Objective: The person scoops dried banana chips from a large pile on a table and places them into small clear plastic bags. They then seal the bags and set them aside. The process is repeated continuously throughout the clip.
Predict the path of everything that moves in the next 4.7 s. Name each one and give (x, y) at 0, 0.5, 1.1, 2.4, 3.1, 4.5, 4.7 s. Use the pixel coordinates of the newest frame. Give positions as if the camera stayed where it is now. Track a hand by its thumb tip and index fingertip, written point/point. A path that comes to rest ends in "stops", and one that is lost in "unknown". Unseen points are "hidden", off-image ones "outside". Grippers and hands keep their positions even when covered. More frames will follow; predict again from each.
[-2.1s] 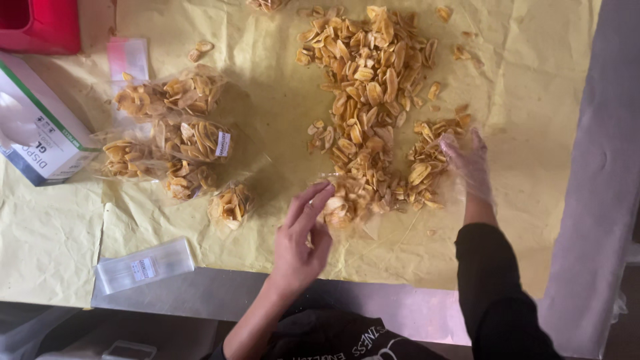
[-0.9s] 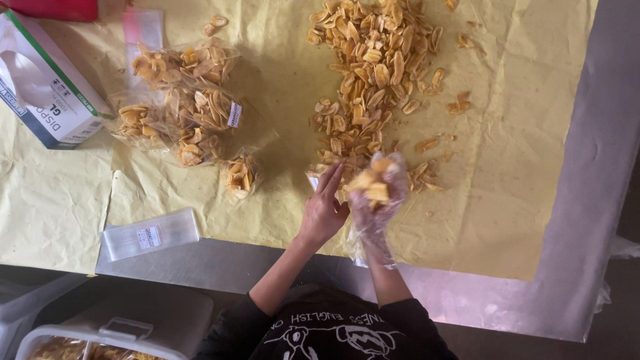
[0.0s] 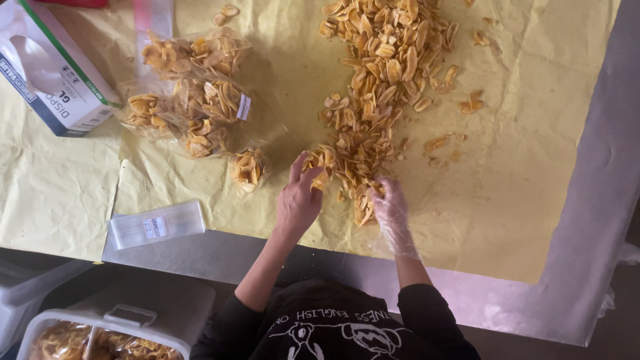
clear plastic bag of banana chips: (320, 166) (317, 163) (312, 119) (256, 62) stops
clear plastic bag of banana chips: hidden hidden hidden hidden hidden (335, 227) (362, 219)
left hand: (311, 189)/(317, 167) (322, 186)/(322, 150) (290, 142)/(281, 102) (196, 229)/(192, 217) (196, 231)/(198, 215) (350, 273)/(368, 263) (341, 256)/(360, 250)
right hand: (369, 188)/(377, 178) (346, 180)/(369, 167) (406, 197)/(417, 187) (341, 244)/(343, 226) (325, 246)/(326, 230) (350, 224)/(341, 210) (365, 209)/(358, 196)

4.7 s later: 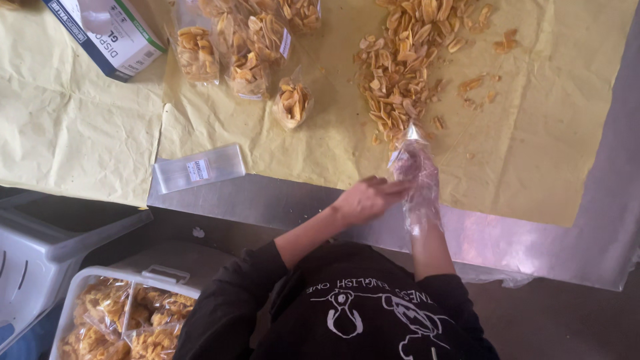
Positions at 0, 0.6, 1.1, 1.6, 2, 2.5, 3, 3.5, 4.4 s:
clear plastic bag of banana chips: (410, 165) (376, 173) (381, 130) (367, 112) (376, 103) (385, 86) (396, 79) (396, 93) (385, 92)
heap of loose banana chips: (408, 55) (408, 55) (437, 16) (443, 7) outside (443, 23) (418, 36) (424, 18) (407, 42)
left hand: (389, 199)/(409, 193) (398, 200)/(414, 196) (362, 159)/(382, 131) (349, 143)/(357, 110) (357, 126)/(369, 105) (369, 103)/(376, 70) (386, 93)/(386, 58) (407, 118)/(417, 85) (375, 111)/(389, 71)
right hand: (411, 156)/(402, 145) (396, 199)/(380, 191) (426, 110)/(387, 125) (369, 117)/(356, 102) outside outside (444, 66)/(448, 57) (483, 76)/(511, 61) (418, 111)/(460, 75)

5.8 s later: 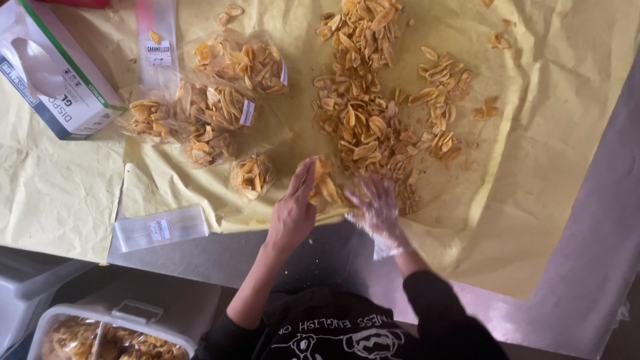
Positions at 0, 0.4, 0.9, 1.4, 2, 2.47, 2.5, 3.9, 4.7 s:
clear plastic bag of banana chips: (322, 183) (322, 181) (317, 180) (278, 131) stops
clear plastic bag of banana chips: hidden hidden hidden hidden hidden hidden hidden (319, 231) (353, 187)
left hand: (305, 205)/(311, 161) (307, 203)/(312, 162) (314, 204)/(319, 170) (258, 158)/(245, 122) (202, 247)/(195, 223) (202, 240)/(199, 228) (203, 240)/(199, 229) (346, 267)/(361, 248) (334, 197)/(346, 172)
right hand: (344, 215)/(345, 185) (356, 208)/(354, 169) (392, 181)/(400, 170) (413, 206)/(422, 192) (372, 253)/(374, 241) (342, 269)/(343, 256) (340, 269)/(342, 256) (362, 246)/(355, 238) (435, 107)/(393, 103)

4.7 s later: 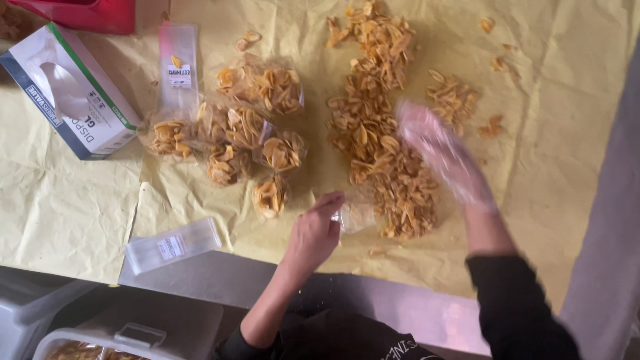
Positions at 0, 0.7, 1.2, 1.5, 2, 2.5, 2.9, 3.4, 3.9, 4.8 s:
clear plastic bag of banana chips: (350, 212) (359, 179) (354, 201) (354, 211) (351, 216) (345, 219) (345, 218) (348, 217) (318, 211) (344, 225)
heap of loose banana chips: (380, 135) (377, 136) (365, 184) (365, 184) (365, 184) (364, 169) (345, 176) stops
left hand: (331, 222)/(343, 198) (343, 213)/(356, 186) (354, 236)/(357, 193) (368, 239)/(370, 194) (332, 241)/(343, 201) (334, 239)/(346, 204) (348, 243)/(354, 198) (343, 235)/(348, 190) (308, 235)/(317, 198) (329, 236)/(343, 206)
right hand: (430, 138)/(389, 132) (388, 107)/(376, 75) (429, 175)/(436, 160) (404, 213)/(435, 195) (454, 212)/(461, 200) (372, 186)/(389, 157) (401, 191)/(411, 172) (381, 219)/(389, 202) (388, 187)/(406, 179) (385, 222)/(403, 204)

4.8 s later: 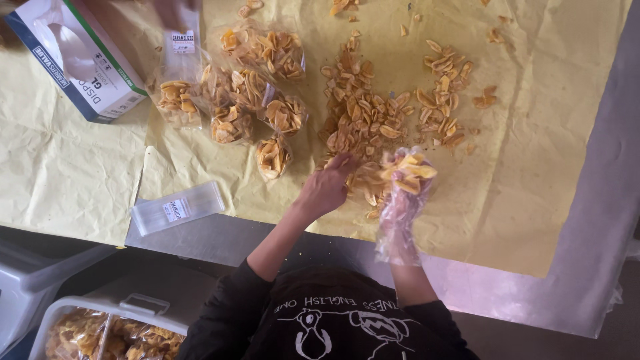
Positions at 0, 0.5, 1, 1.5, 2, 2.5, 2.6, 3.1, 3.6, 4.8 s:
clear plastic bag of banana chips: (355, 175) (364, 138) outside (236, 45) stops
empty clear plastic bag with label: hidden hidden hidden (177, 210) (177, 210) (183, 205) (182, 205) (181, 204) (159, 217) (172, 215)
left hand: (340, 187)/(354, 158) (345, 126)/(371, 99) outside (191, 146)/(187, 142) (214, 213)/(210, 198) (219, 209)/(216, 197) (219, 209)/(215, 197) (217, 207)/(215, 201) (196, 187)/(189, 176) (213, 213)/(209, 206)
right hand: (396, 167)/(414, 152) (434, 183)/(454, 172) (413, 200)/(429, 185) (412, 197)/(415, 193) (383, 211)/(383, 203) (362, 213)/(362, 208) (361, 213)/(361, 207) (362, 217)/(362, 209) (358, 218)/(357, 210) (349, 222)/(349, 212)

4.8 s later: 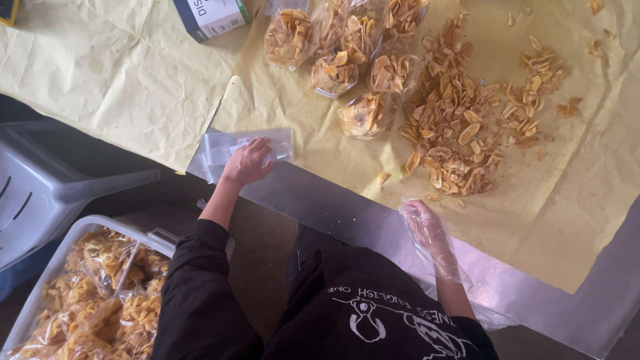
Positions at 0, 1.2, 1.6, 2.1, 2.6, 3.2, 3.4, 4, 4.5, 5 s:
empty clear plastic bag with label: hidden hidden (250, 150) (245, 153) (246, 148) (404, 183) (392, 199) (399, 175) (476, 219) (496, 234)
left hand: (271, 162)/(268, 154) (275, 148)/(267, 132) (274, 148)/(267, 135) (271, 150)/(275, 146) (276, 154)/(273, 153) (405, 190)/(403, 183) (415, 192)/(408, 190) (443, 198)/(437, 196) (452, 259)/(461, 246) (454, 255)/(478, 250)
right hand: (405, 214)/(407, 205) (380, 191)/(383, 179) (385, 191)/(393, 186) (388, 193)/(395, 188) (443, 175)/(435, 175) (418, 183)/(416, 179) (418, 202)/(412, 197) (420, 227)/(413, 213) (482, 203)/(471, 194) (507, 207)/(502, 197)

